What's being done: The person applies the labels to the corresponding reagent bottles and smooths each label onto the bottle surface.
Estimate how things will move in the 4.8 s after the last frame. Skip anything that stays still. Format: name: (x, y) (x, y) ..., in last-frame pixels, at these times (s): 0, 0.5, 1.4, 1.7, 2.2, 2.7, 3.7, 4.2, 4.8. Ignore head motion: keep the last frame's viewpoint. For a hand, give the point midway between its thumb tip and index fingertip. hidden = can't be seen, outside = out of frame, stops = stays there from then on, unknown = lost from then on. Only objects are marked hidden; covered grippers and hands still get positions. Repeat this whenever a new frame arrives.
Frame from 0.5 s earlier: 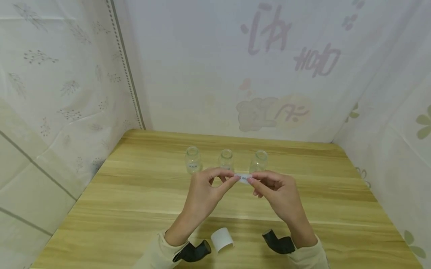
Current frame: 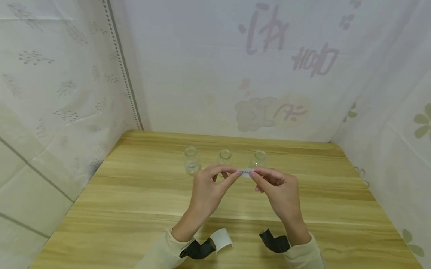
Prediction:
small white paper label: (245, 173) (257, 163) (259, 173) stops
left hand: (235, 174) (248, 163) (251, 175) stops
right hand: (248, 173) (258, 166) (258, 176) stops

